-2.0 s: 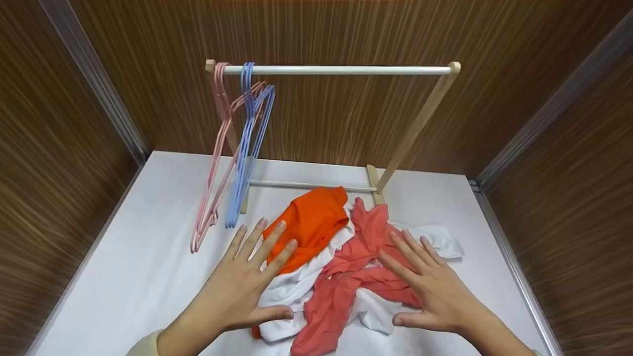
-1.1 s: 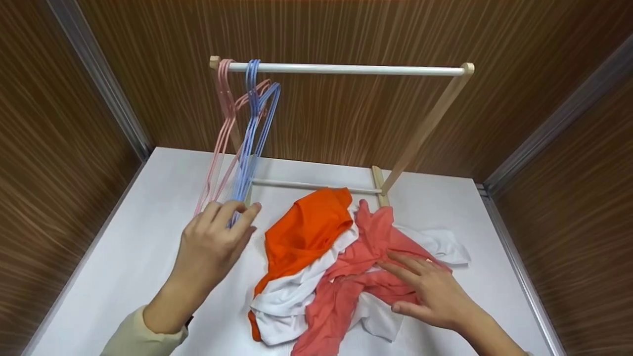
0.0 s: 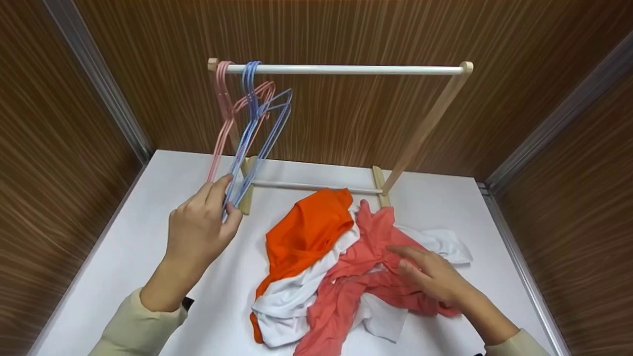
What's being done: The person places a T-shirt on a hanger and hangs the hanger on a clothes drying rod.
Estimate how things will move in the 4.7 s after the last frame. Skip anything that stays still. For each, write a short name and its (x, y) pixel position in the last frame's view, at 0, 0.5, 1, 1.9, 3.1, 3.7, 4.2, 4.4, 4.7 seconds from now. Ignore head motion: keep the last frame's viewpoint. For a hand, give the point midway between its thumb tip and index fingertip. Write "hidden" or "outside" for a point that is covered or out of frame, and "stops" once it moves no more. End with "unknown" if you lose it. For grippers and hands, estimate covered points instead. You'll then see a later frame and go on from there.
blue wire hanger: (263, 141) (280, 142) (284, 143) (296, 170) (328, 202) (328, 208) (338, 221) (338, 224) (338, 231)
coral pink T-shirt: (364, 274) (364, 274) (364, 274) (364, 274) (368, 276) (367, 276) (372, 274) (376, 272) (378, 273)
left hand: (234, 187) (246, 175) (248, 184) (251, 228) (269, 255) (265, 262) (277, 276) (273, 282) (268, 288)
right hand: (398, 253) (397, 249) (395, 242) (386, 245) (365, 264) (372, 244) (396, 229) (403, 218) (408, 212)

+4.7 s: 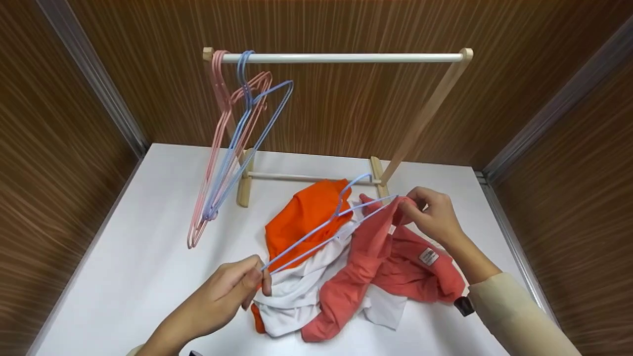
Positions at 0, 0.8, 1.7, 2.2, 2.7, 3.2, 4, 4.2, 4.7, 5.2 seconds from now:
blue wire hanger: (338, 222) (345, 223) (348, 218) (348, 217) (350, 215) (375, 205) (392, 199) (396, 199) (397, 211) (405, 209)
left hand: (270, 279) (275, 279) (283, 275) (268, 269) (276, 269) (304, 260) (332, 252) (342, 254) (356, 241) (355, 267)
right hand: (407, 201) (404, 193) (407, 185) (415, 194) (423, 190) (414, 182) (398, 184) (397, 187) (407, 185) (413, 184)

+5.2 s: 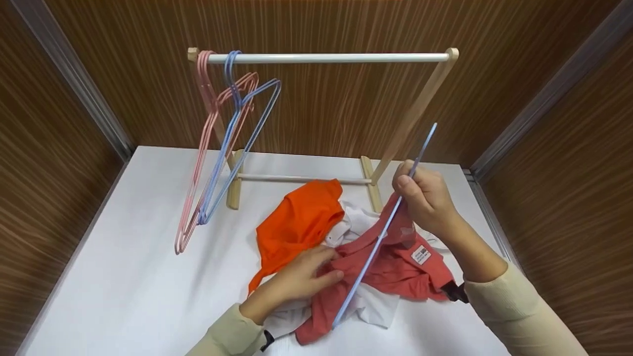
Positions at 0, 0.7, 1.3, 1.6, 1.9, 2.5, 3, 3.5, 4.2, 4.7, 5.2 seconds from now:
blue wire hanger: (396, 208) (397, 199) (398, 202) (395, 205) (386, 210) (363, 221) (358, 224) (357, 228) (359, 228) (360, 227) (362, 224)
coral pink T-shirt: (378, 259) (382, 256) (382, 257) (381, 261) (378, 259) (372, 262) (367, 266) (371, 263) stops
left hand: (347, 267) (338, 286) (331, 287) (333, 279) (337, 268) (351, 247) (354, 252) (348, 260) (345, 262) (345, 259) (348, 255)
right hand: (403, 183) (412, 170) (412, 176) (404, 181) (393, 190) (368, 207) (363, 210) (398, 187) (410, 180) (416, 174) (376, 203)

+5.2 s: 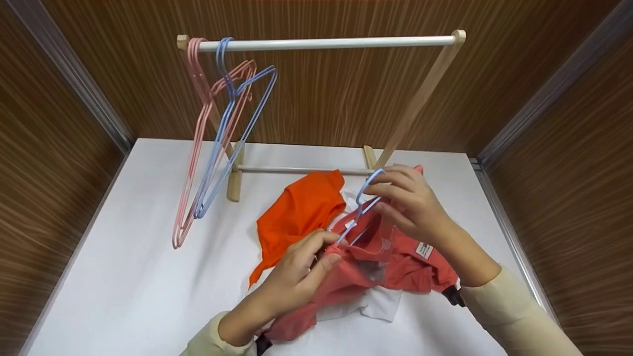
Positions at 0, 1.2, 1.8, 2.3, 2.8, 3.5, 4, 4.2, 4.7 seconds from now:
blue wire hanger: (362, 218) (384, 204) (386, 203) (377, 213) (376, 215) (376, 217) (377, 221) (374, 217) (368, 214)
left hand: (348, 250) (336, 263) (333, 267) (350, 258) (346, 262) (344, 266) (342, 268) (341, 265) (335, 263)
right hand: (377, 196) (404, 178) (407, 178) (394, 185) (431, 159) (435, 161) (441, 165) (440, 157) (437, 163)

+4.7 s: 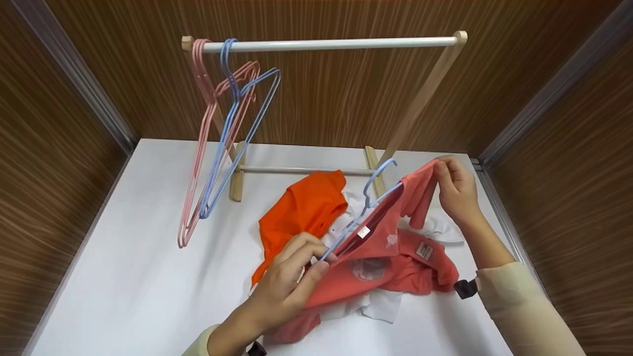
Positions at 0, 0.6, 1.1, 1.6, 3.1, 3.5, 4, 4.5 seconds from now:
blue wire hanger: (370, 214) (371, 211) (373, 204) (381, 190) (400, 154) (395, 145) (395, 136) (402, 125)
coral pink T-shirt: (377, 257) (377, 256) (377, 255) (381, 249) (392, 235) (391, 225) (394, 215) (399, 207)
left hand: (337, 262) (340, 258) (344, 252) (334, 255) (391, 258) (393, 238) (395, 218) (402, 204)
right hand: (438, 163) (416, 166) (401, 171) (413, 155) (408, 109) (402, 104) (402, 99) (407, 91)

